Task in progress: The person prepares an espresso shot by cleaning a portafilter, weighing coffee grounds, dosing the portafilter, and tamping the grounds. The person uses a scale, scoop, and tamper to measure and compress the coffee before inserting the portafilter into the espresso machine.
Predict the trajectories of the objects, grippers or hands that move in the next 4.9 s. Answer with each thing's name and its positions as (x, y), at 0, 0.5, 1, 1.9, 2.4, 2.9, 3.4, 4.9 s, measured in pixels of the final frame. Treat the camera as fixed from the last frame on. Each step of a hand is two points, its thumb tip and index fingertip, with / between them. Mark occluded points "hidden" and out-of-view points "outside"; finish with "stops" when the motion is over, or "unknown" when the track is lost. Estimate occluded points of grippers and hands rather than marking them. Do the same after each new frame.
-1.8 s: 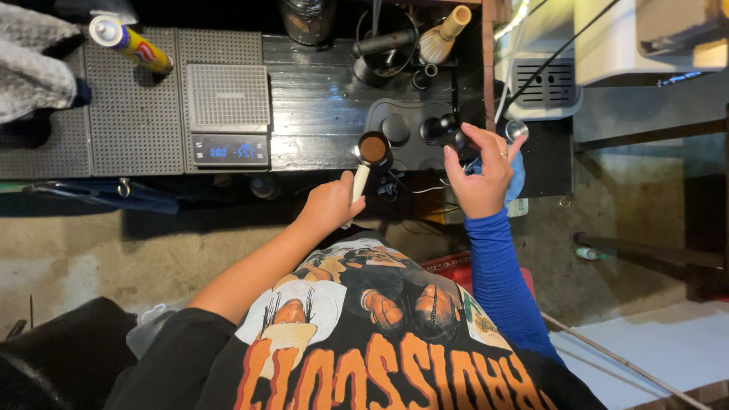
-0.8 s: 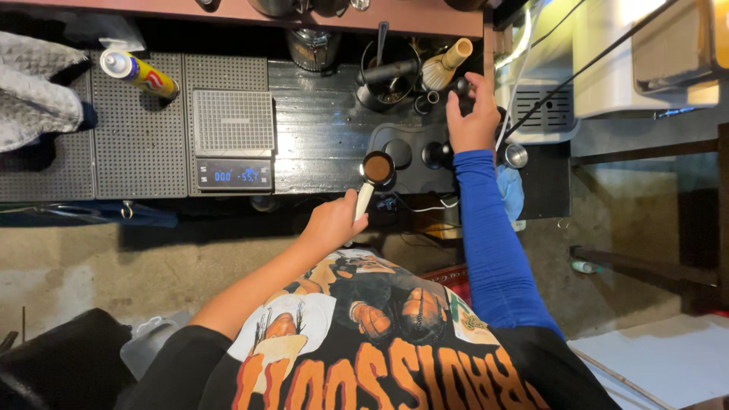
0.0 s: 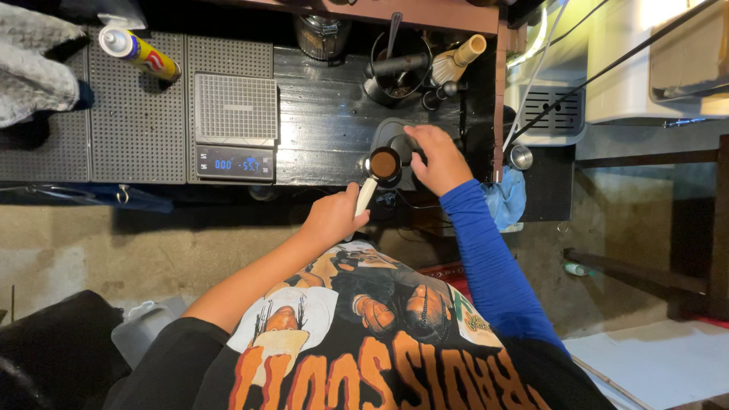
black dosing ring: (384, 163) (381, 160) (384, 162) (440, 13) stops
round black coffee distributor: (402, 147) (416, 138) (446, 119) (446, 119) (446, 119) (387, 161) (375, 165) (381, 162)
right hand: (414, 153)/(410, 122) (410, 147)/(415, 121) (405, 174)/(414, 146) (427, 41)/outside (440, 43)/(457, 44) (396, 158)/(388, 147) (385, 163)/(376, 153) (382, 171)/(376, 117)

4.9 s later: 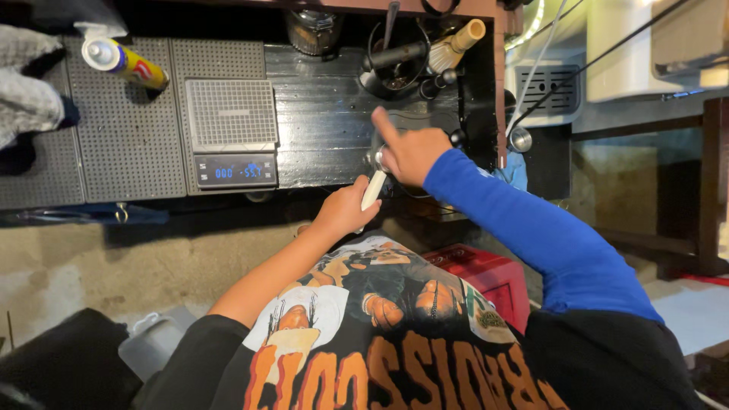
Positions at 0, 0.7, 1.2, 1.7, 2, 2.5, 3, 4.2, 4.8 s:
white-handled portafilter: (378, 174) (380, 174) (381, 176) (388, 169) (368, 163) (381, 177) (372, 179) (376, 176) (370, 179)
round black coffee distributor: (387, 157) (394, 153) (395, 154) (427, 120) (403, 139) (394, 141) stops
black-handled tamper: (457, 138) (457, 138) (457, 138) (445, 145) (439, 148) (429, 154) (387, 170) (395, 169) (391, 175)
left hand: (378, 203)/(365, 191) (379, 200)/(366, 189) (379, 204)/(364, 194) (373, 205)/(359, 194) (358, 203)/(343, 191) (366, 211)/(354, 199) (359, 202)/(350, 193) (358, 192)/(352, 182) (352, 195)/(349, 182)
right hand: (387, 166)/(378, 111) (384, 160)/(400, 96) (382, 151)/(410, 110) (428, 143)/(425, 110) (412, 162)/(399, 118) (438, 162)/(442, 148) (398, 176)/(390, 161) (420, 181)/(420, 168) (400, 192)/(414, 177)

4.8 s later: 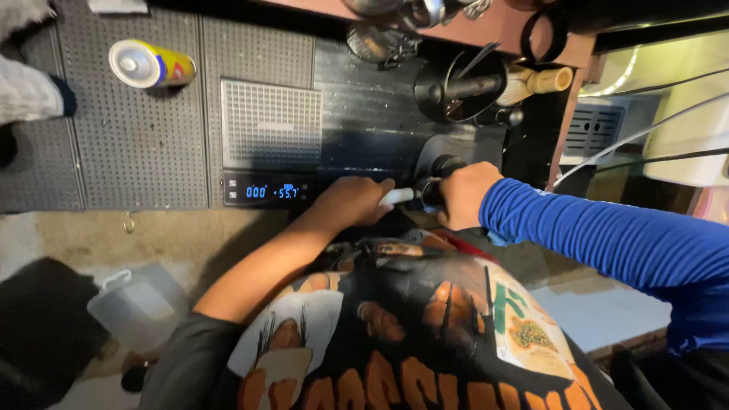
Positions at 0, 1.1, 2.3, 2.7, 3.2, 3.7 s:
white-handled portafilter: (409, 194) (417, 193) (417, 183) (413, 187) (387, 180) (382, 231)
black-handled tamper: (433, 194) (439, 189) (457, 199) (494, 203) (486, 182) hidden
left hand: (388, 209)/(384, 192) (396, 214)/(391, 197) (392, 198)/(388, 181) (380, 205)/(372, 188) (362, 213)/(352, 204) (320, 290)/(298, 241)
right hand: (443, 217)/(458, 201) (441, 203)/(459, 193) (457, 209)/(461, 175) (483, 200)/(501, 186) (472, 177)/(500, 138) (455, 255)/(447, 210)

